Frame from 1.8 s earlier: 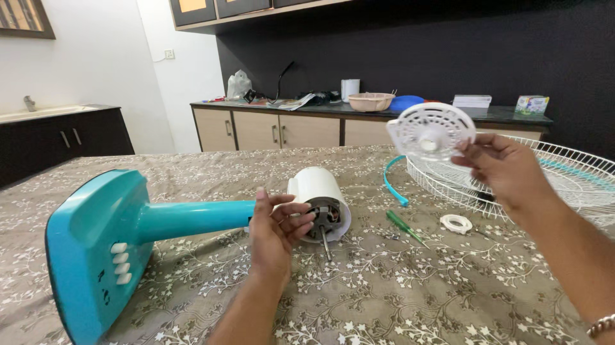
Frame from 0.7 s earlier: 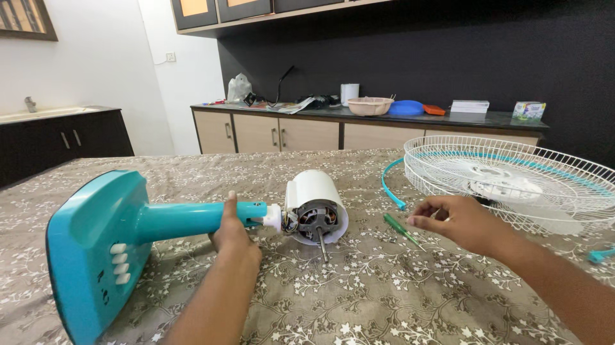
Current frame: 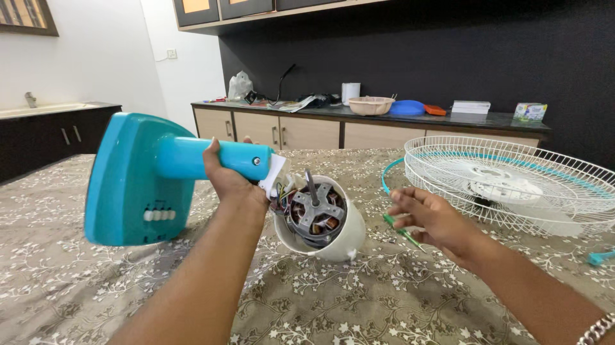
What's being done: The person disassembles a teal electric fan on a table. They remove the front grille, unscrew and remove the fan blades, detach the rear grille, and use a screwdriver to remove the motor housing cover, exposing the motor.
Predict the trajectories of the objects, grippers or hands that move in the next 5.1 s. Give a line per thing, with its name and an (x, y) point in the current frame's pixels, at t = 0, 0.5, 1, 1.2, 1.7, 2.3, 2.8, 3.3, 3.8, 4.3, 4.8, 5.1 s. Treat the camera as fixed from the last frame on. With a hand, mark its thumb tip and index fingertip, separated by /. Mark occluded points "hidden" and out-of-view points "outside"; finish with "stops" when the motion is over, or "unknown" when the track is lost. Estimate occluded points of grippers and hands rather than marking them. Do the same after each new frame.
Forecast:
teal fan body with motor: (187, 161) (174, 162) (169, 158) (161, 162) (154, 159) (146, 169) (156, 166) (145, 180) (155, 189) (162, 171) (186, 179) (198, 184)
white cylindrical motor housing: (329, 225) (333, 224) (332, 213) (313, 224) (317, 218) (443, 133) (554, 161) (589, 167) stops
left hand: (213, 142)/(233, 145) (194, 139)/(231, 130) (198, 136)/(223, 135) (185, 139)/(221, 129) (183, 139)/(218, 135) (170, 147)/(197, 139) (194, 150)/(215, 151) (192, 161)/(216, 168) (201, 181)/(210, 202) (219, 170)/(221, 191) (231, 166)/(240, 180) (246, 174)/(245, 187)
right hand: (397, 199)/(391, 201) (377, 196)/(330, 205) (359, 237)/(354, 178) (344, 277)/(341, 194) (344, 261)/(343, 187) (460, 167)/(477, 113) (537, 180)/(575, 148) (403, 193)/(407, 179) (318, 287)/(312, 256) (330, 267)/(323, 243) (356, 218)/(347, 195) (358, 220)/(349, 200)

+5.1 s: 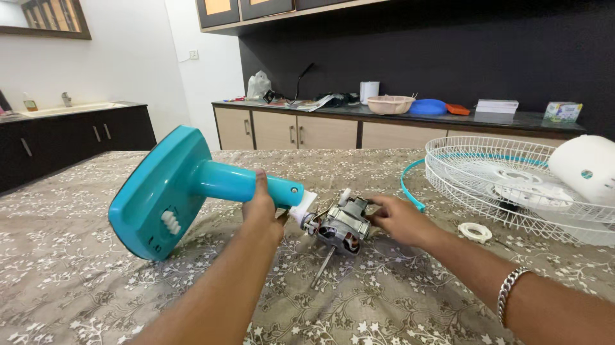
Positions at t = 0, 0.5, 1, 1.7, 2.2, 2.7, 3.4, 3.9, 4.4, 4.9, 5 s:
teal fan body with motor: (216, 181) (217, 186) (220, 187) (220, 187) (220, 187) (220, 187) (220, 187) (220, 187) (224, 183) (204, 141) (198, 130)
left hand: (260, 172)/(259, 185) (260, 197)/(260, 196) (268, 198)/(266, 214) (325, 252)/(302, 268) (310, 228)/(301, 246) (213, 192)/(241, 209) (228, 196)/(256, 214) (274, 198)/(281, 211) (278, 179)/(288, 193) (269, 140)/(258, 149) (267, 135)/(254, 140)
right hand: (370, 220)/(361, 199) (396, 218)/(399, 203) (417, 264)/(430, 225) (441, 253)/(453, 253) (440, 242)/(457, 229) (454, 233)/(488, 187) (490, 213)/(504, 185) (404, 225)/(409, 224) (366, 228)/(366, 214) (353, 190)/(350, 189) (350, 188)/(348, 186)

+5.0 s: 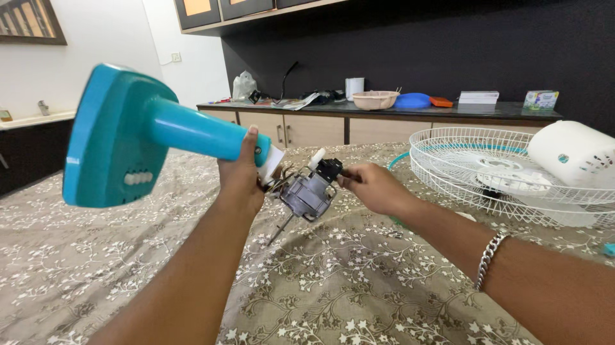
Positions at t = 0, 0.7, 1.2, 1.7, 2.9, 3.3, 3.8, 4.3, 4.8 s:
teal fan body with motor: (175, 126) (176, 115) (104, 204) (109, 239) (147, 209) (146, 211) (122, 181) (143, 189) (157, 166)
left hand: (253, 131)/(240, 136) (289, 188)/(282, 153) (248, 215)/(243, 190) (286, 238)/(272, 199) (301, 217)/(299, 184) (284, 194)/(272, 179) (243, 163)/(253, 164) (247, 171)/(264, 187) (221, 121)/(237, 153)
right hand: (340, 181)/(338, 180) (349, 208)/(340, 197) (329, 212)/(338, 201) (328, 215)/(336, 197) (335, 211)/(348, 194) (337, 208)/(353, 191) (342, 164)/(347, 168) (326, 173)/(351, 191) (331, 157)/(345, 148)

